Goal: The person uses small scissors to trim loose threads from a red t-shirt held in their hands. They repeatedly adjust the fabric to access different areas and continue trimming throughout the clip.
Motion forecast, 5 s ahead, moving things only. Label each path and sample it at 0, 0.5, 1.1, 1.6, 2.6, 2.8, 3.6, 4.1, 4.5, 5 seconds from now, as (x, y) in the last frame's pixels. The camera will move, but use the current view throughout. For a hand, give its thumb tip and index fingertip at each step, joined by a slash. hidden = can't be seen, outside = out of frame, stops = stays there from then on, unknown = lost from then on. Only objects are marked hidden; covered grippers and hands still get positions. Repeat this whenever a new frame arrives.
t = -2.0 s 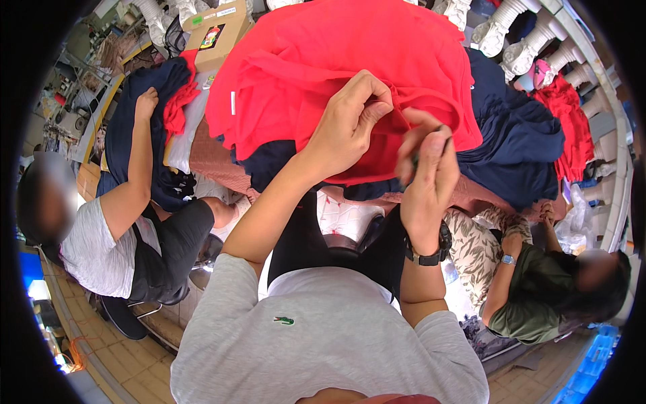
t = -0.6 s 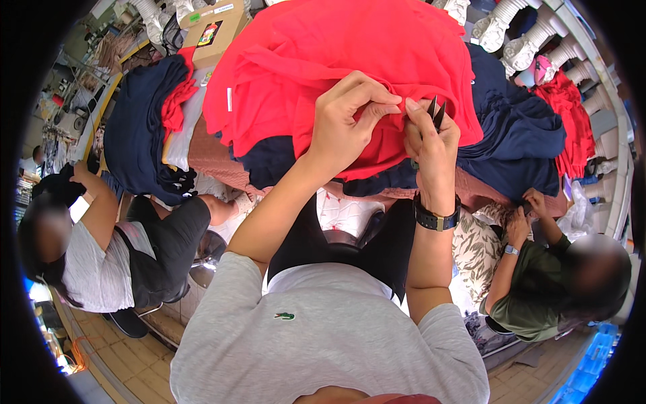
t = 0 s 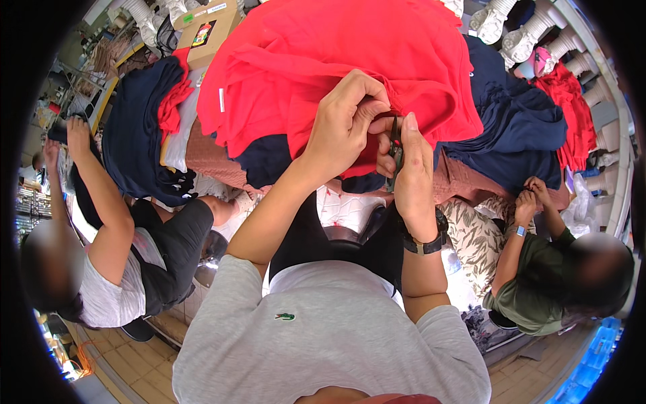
small dark thread scissors: (397, 147) (397, 140) (393, 148) (393, 143) (424, 124) (424, 118) (436, 125) (413, 127) (395, 129) (401, 135)
left hand: (383, 99)/(378, 101) (385, 106)/(380, 109) (382, 102)/(379, 104) (381, 103)/(378, 105) (383, 130)/(376, 122) (389, 109)/(380, 94) (385, 95)/(377, 100) (388, 98)/(377, 104) (388, 100)/(377, 104) (391, 107)/(379, 107)
right hand: (410, 118)/(373, 133) (406, 109)/(379, 134) (405, 121)/(372, 139) (399, 120)/(373, 141) (398, 107)/(400, 111) (402, 104)/(399, 113) (406, 106)/(415, 103) (398, 119)/(384, 131) (401, 110)/(384, 139) (396, 102)/(385, 133)

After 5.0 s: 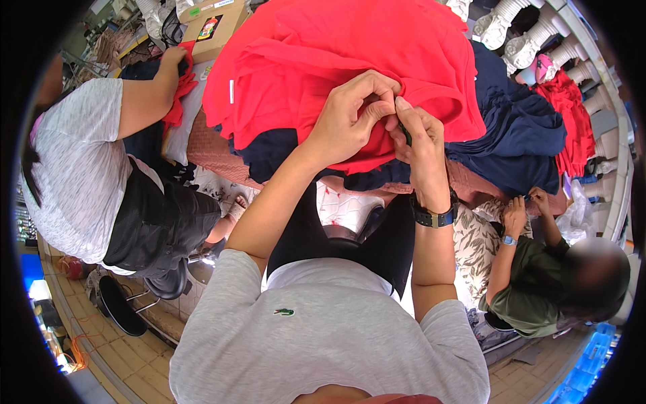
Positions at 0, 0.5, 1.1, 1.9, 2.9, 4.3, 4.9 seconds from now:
red t-shirt: (345, 71) (344, 71) (339, 65) (334, 61) (337, 67) (336, 69) (335, 72)
small dark thread scissors: (406, 132) (448, 150) (438, 102) (424, 105) (399, 134) stops
left hand: (398, 105)/(386, 105) (398, 136)/(382, 116) (371, 93)/(378, 84) (377, 87)/(373, 81) (387, 91)/(385, 85) (373, 94)/(370, 96) (376, 95)/(373, 96)
right hand: (403, 99)/(390, 129) (438, 114)/(426, 120) (406, 92)/(408, 87) (397, 92)/(396, 85) (410, 117)/(393, 145) (394, 101)/(377, 128) (392, 103)/(382, 132)

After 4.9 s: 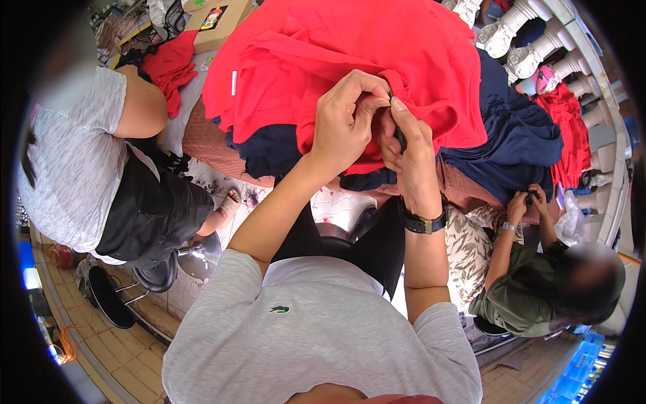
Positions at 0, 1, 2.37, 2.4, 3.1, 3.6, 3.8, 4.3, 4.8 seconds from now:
red t-shirt: (343, 69) (368, 78) (382, 69) (387, 70) (362, 60) (352, 41) (340, 39) (344, 46) (345, 49)
small dark thread scissors: (399, 132) (451, 123) (465, 89) (465, 89) (483, 77) (405, 118) (413, 100) (412, 87) (426, 98)
left hand: (382, 95)/(379, 96) (331, 28)/(325, 18) (368, 52)/(365, 20) (380, 54)/(380, 19) outside (364, 80)/(342, 49) (360, 73)/(352, 58) (361, 88)/(355, 71) (355, 82)/(356, 69)
right hand: (398, 104)/(385, 132) (418, 97)/(423, 82) (434, 69)/(449, 64) (433, 68)/(449, 64) (433, 48)/(448, 51) (378, 107)/(384, 94) (385, 78)/(390, 63) (385, 73)/(381, 74) (391, 82)/(392, 66)

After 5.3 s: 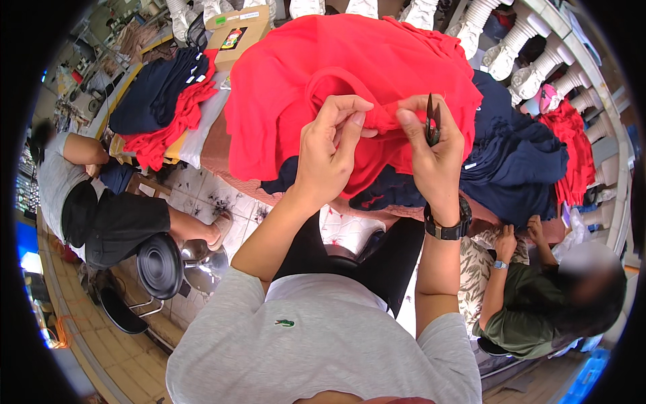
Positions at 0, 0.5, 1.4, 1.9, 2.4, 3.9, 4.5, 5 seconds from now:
small dark thread scissors: (432, 123) (412, 137) (386, 163) (415, 141) (395, 165) (411, 147) (406, 143) (379, 161)
left hand: (362, 115)/(366, 107) (372, 127)/(377, 115) (365, 131)/(361, 117) (375, 126)/(377, 112) (371, 118)/(367, 118) (362, 122)/(364, 107) (370, 127)/(365, 118) (363, 129)/(363, 129)
right hand: (394, 119)/(399, 107) (392, 125)/(396, 117) (399, 139)/(376, 169) (387, 126)/(389, 111) (402, 145)/(378, 156) (385, 126)/(391, 120) (383, 126)/(394, 123) (400, 138)/(365, 168)

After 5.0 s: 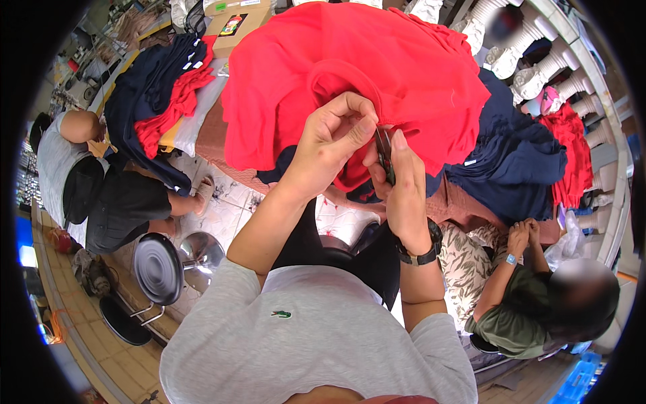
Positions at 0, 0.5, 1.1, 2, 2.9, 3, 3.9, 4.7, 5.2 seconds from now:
red t-shirt: (355, 81) (357, 82) (355, 83) (353, 82) (355, 80) (357, 80) (356, 78) (370, 97) (318, 75)
small dark thread scissors: (386, 156) (390, 147) (411, 160) (440, 131) (428, 158) (404, 155) (409, 166) (443, 119) (436, 115)
left hand: (371, 122)/(369, 121) (376, 127)/(372, 123) (375, 128)/(363, 106) (379, 118)/(373, 110) (384, 114)/(380, 110) (386, 118)/(382, 113) (387, 141)/(379, 140) (376, 75)/(373, 65) (406, 92)/(406, 85)
right hand: (408, 133)/(370, 162) (403, 118)/(379, 155) (426, 130)/(401, 161) (412, 111)/(412, 124) (443, 132)/(411, 142) (423, 139)/(391, 161) (417, 137)/(399, 160) (419, 106)/(410, 108) (417, 102)/(411, 105)

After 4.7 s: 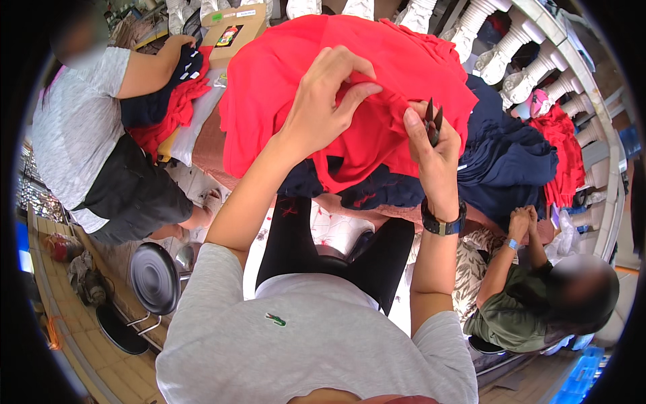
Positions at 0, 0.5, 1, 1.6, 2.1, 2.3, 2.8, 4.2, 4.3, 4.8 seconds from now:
red t-shirt: (363, 106) (314, 86) (316, 90) (319, 92) (320, 94) (319, 94) (312, 88) (358, 69) (359, 85) (362, 91)
small dark thread scissors: (432, 125) (426, 121) (431, 121) (407, 161) (395, 141) (397, 132) (414, 164) (419, 109) (434, 113) (427, 115)
left hand: (368, 85)/(366, 76) (396, 101)/(397, 94) (397, 103)/(395, 103) (390, 104)/(383, 106) (389, 104)/(383, 109) (391, 104)/(386, 109) (371, 106)/(381, 101) (365, 85)/(359, 67) (347, 75)/(340, 64) (353, 77)/(353, 54)
right hand: (409, 114)/(401, 116) (407, 110)/(402, 113) (412, 111)/(404, 113) (426, 135)/(392, 150) (405, 129)/(385, 152) (406, 121)/(388, 147) (390, 142)/(399, 136) (385, 88)/(393, 86) (398, 94)/(398, 96) (398, 93)/(403, 85)

